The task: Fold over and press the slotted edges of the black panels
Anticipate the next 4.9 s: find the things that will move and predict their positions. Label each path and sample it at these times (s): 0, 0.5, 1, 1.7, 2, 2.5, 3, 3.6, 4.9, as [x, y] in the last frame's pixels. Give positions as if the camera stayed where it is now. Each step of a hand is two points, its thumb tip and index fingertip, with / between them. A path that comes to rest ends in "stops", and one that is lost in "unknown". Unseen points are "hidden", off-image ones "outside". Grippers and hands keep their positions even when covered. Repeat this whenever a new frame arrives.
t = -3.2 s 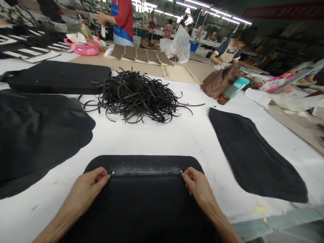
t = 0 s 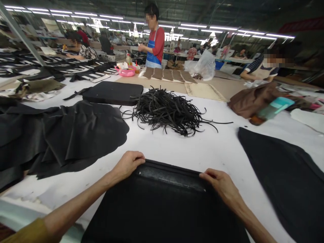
black slotted panel: [167, 209] [167, 209] [167, 209] [167, 209] [167, 209] [167, 209] [167, 209] [167, 209] [165, 193]
thin black strip: [172, 167] [175, 177] [174, 178] [172, 176] [172, 176] [176, 178] [178, 178] [171, 177] hidden
left hand: [144, 160]/[144, 164] [140, 168]/[140, 171] [138, 168]/[138, 170] [139, 167]/[137, 170] [139, 167]/[138, 168] [136, 177]/[149, 173] [138, 181]/[154, 172] [147, 187]/[163, 173] [138, 182]/[147, 176]
right hand: [201, 173]/[206, 182] [207, 184]/[208, 191] [206, 184]/[209, 193] [207, 183]/[209, 191] [207, 183]/[209, 190] [209, 185]/[210, 191] [208, 185]/[214, 192] [189, 189]/[178, 179] [196, 181]/[186, 176]

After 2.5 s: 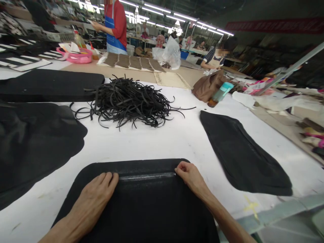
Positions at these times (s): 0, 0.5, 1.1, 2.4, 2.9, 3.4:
black slotted panel: [144, 206] [144, 206] [144, 206] [140, 190] [145, 192] [151, 193]
left hand: [98, 189]/[117, 177] [100, 193]/[123, 174] [113, 195]/[132, 173] [97, 197]/[110, 184] unknown
right hand: [178, 169]/[179, 174] [177, 169]/[182, 175] [160, 181]/[148, 174] [166, 170]/[157, 168] unknown

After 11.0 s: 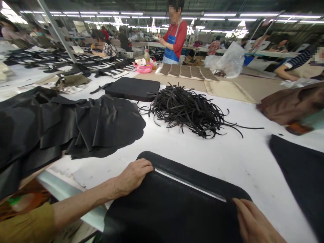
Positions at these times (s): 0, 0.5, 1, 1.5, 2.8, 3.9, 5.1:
black slotted panel: [175, 213] [175, 212] [174, 209] [174, 205] [176, 207] [177, 207] [185, 211]
left hand: [147, 170]/[155, 172] [147, 160]/[155, 157] [156, 168]/[163, 171] [161, 168]/[161, 171] [160, 164]/[161, 168] [153, 168]/[163, 168] [180, 187]/[193, 181]
right hand: [240, 216]/[227, 197] [227, 210]/[215, 199] [175, 178]/[171, 179] [174, 170]/[172, 175] [201, 181]/[200, 187] [203, 181]/[203, 186] [222, 193]/[221, 198]

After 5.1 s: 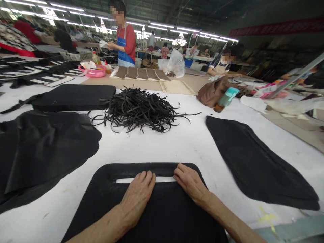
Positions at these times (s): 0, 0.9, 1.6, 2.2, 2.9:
black slotted panel: [149, 209] [147, 207] [146, 205] [148, 209] [141, 213]
left hand: [143, 188]/[155, 175] [155, 185]/[172, 174] [157, 185]/[175, 176] [153, 186]/[165, 175] [95, 187]/[115, 173]
right hand: [177, 175]/[176, 179] [178, 171]/[178, 171] [184, 176]/[184, 173] [178, 174]/[181, 175] [177, 171]/[179, 171]

